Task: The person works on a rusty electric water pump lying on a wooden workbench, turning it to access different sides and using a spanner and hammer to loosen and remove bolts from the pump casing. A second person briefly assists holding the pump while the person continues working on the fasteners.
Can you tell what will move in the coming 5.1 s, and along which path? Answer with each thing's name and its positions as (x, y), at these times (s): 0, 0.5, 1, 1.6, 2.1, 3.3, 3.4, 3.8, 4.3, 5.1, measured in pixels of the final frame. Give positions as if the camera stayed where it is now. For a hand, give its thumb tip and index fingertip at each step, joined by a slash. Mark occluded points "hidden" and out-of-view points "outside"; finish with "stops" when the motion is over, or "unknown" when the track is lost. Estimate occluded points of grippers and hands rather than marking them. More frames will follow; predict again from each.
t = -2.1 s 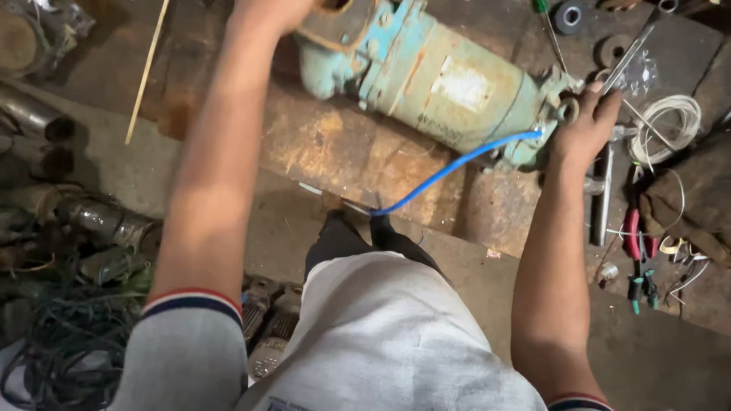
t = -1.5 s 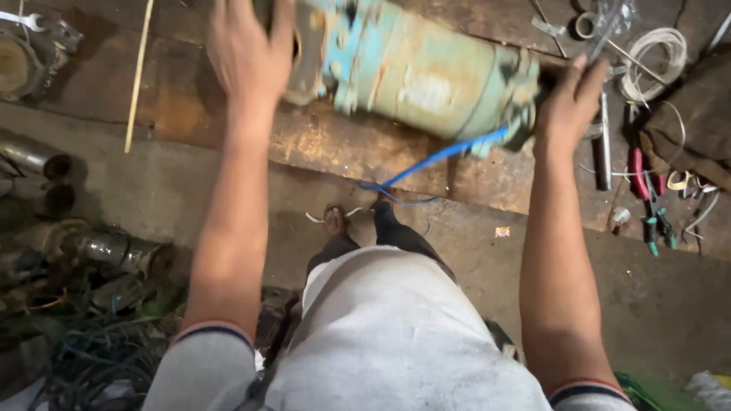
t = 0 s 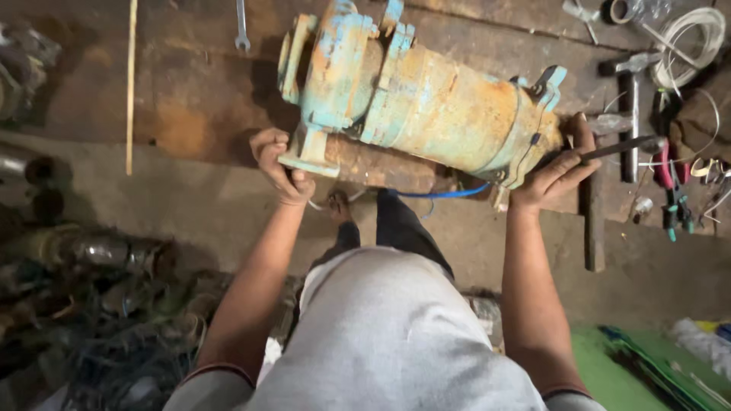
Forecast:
rusty blue-green electric water pump: (417, 105) (405, 111) (376, 124) (334, 177) (337, 198) (371, 151) (381, 132) (420, 78) (425, 83) (427, 84)
offset ring spanner: (605, 151) (582, 165) (613, 157) (569, 157) (566, 172) (556, 149) (557, 132) (608, 114) (495, 53) (447, 71)
left hand: (302, 172)/(281, 144) (292, 178)/(271, 151) (276, 181)/(242, 164) (230, 216)/(254, 203) (229, 218)/(253, 209) (277, 175)/(261, 162) (282, 162)/(262, 148) (303, 136)/(277, 112) (366, 43)/(358, 13) (393, 9)/(394, 2)
right hand: (578, 156)/(588, 125) (557, 165)/(562, 140) (573, 163)/(559, 157) (553, 163)/(545, 159) (547, 170)/(537, 174) (540, 157)/(538, 157) (543, 146)/(543, 142) (619, 117)/(620, 87) (494, 52)/(487, 44) (445, 66)/(446, 58)

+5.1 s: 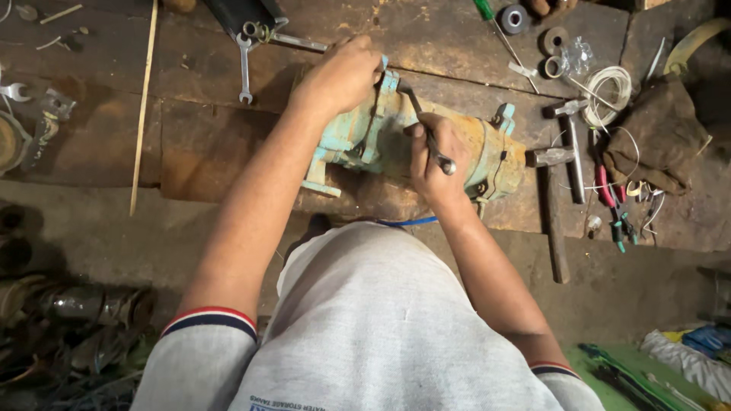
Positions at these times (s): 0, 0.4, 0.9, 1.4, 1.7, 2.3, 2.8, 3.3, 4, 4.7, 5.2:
offset ring spanner: (425, 128) (423, 40) (426, 42) (429, 43) (430, 42) (442, 43) (429, 112) (436, 78) (440, 46) (438, 63) (428, 34)
left hand: (372, 75)/(373, 69) (376, 74)/(376, 58) (360, 67)/(374, 58) (360, 76)/(376, 62) (359, 69)/(376, 63) (373, 74)/(375, 62) (375, 80)/(376, 51) (374, 80)/(376, 61) (380, 74)/(378, 55) (371, 81)/(376, 58) (378, 79)/(375, 65)
right hand: (423, 124)/(423, 117) outside/(420, 7) outside/(431, 9) outside/(439, 14) outside/(441, 11) (450, 9)/(448, 16) (421, 106)/(424, 103) (427, 67)/(437, 59) (442, 26)/(443, 28) (429, 49)/(434, 44) (431, 1)/(434, 5)

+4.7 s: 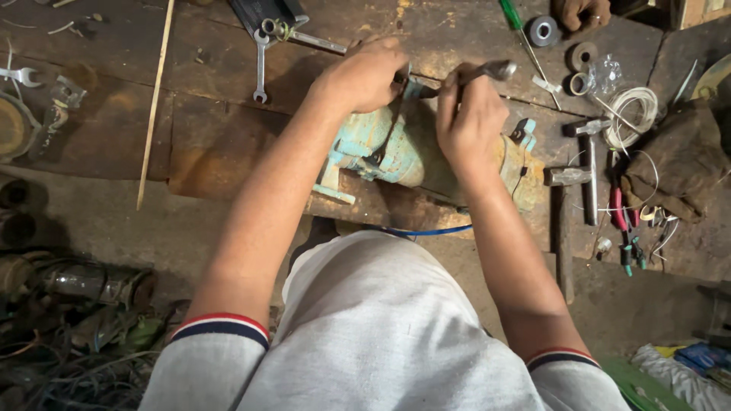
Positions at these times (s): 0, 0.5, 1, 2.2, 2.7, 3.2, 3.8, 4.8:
offset ring spanner: (466, 80) (456, 45) (456, 38) (455, 115) (467, 100) (459, 43) (495, 73) (457, 124)
left hand: (392, 88)/(399, 64) (400, 87)/(398, 72) (395, 88)/(402, 67) (401, 81)/(400, 63) (378, 111)/(354, 69) (371, 128)/(336, 84) (369, 132)/(333, 90) (370, 126)/(333, 83)
right hand: (458, 65)/(463, 60) (463, 12)/(465, 15) (455, 9)/(457, 18) (447, 105)/(449, 99) (485, 47)/(478, 66) outside (526, 14)/(504, 35) (469, 99)/(461, 106)

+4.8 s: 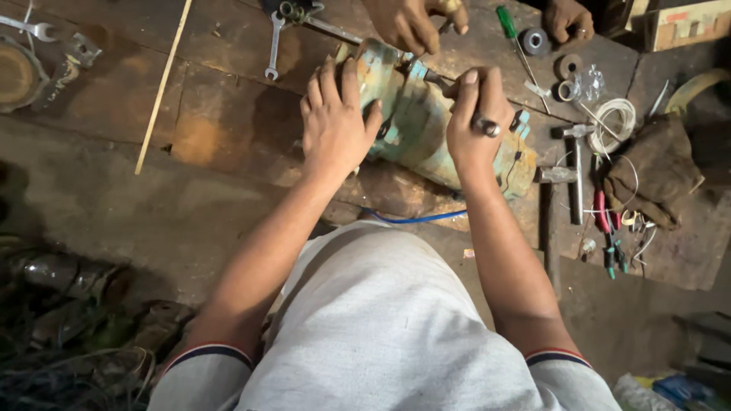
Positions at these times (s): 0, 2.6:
left hand: (378, 104)/(347, 59) (390, 118)/(358, 52)

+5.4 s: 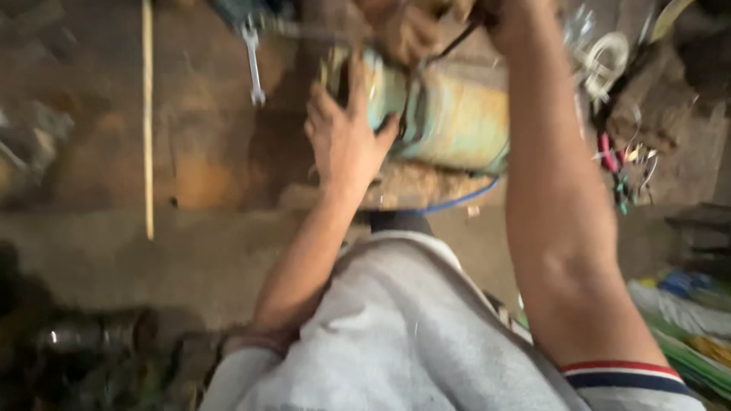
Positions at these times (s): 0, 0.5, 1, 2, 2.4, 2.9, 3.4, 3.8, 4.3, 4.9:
rusty blue-green electric water pump: (434, 118) (434, 118) (434, 118) (400, 110) (405, 111) (421, 116) (418, 117) (417, 115) (416, 116) (427, 121)
offset ring spanner: hidden (465, 41) (503, 81) (552, 133) (531, 92) stops
wooden-handled hammer: (573, 178) (573, 178) (573, 178) (567, 173) (566, 172) (638, 159) (507, 99) (325, 15) (504, 94) (597, 135)
left hand: (396, 116)/(353, 57) (387, 118)/(346, 61) (361, 122)/(319, 90) (291, 160)/(252, 143) (306, 166)/(273, 148) (334, 175)/(312, 169) (347, 176)/(320, 168) (358, 184)/(326, 168) (358, 183)/(327, 168) (339, 181)/(315, 168)

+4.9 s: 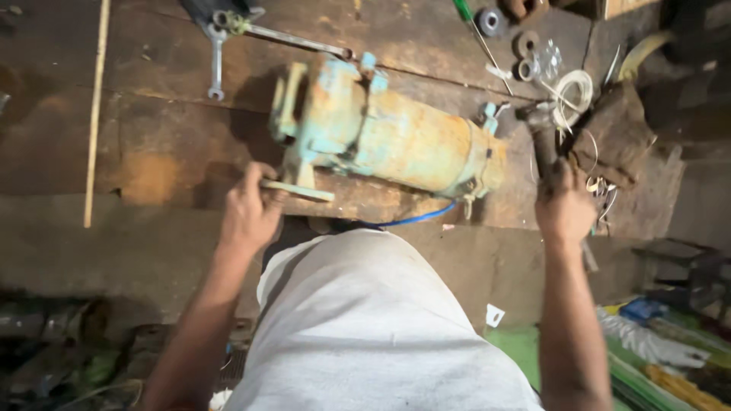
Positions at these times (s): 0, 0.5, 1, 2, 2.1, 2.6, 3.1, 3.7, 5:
rusty blue-green electric water pump: (388, 135) (375, 128) (377, 166) (368, 97) (368, 98) (408, 110) stops
wooden-handled hammer: (553, 166) (527, 200) stops
left hand: (291, 186)/(271, 171) (268, 182)/(237, 167) (270, 213)/(241, 208) unknown
right hand: (544, 177)/(563, 158) (513, 151)/(489, 126) (504, 149)/(477, 135) (515, 103)/(509, 95) (521, 127)/(519, 120) (405, 172)/(410, 150) (385, 151)/(379, 136) (385, 150)/(382, 137) (383, 146)/(374, 130)

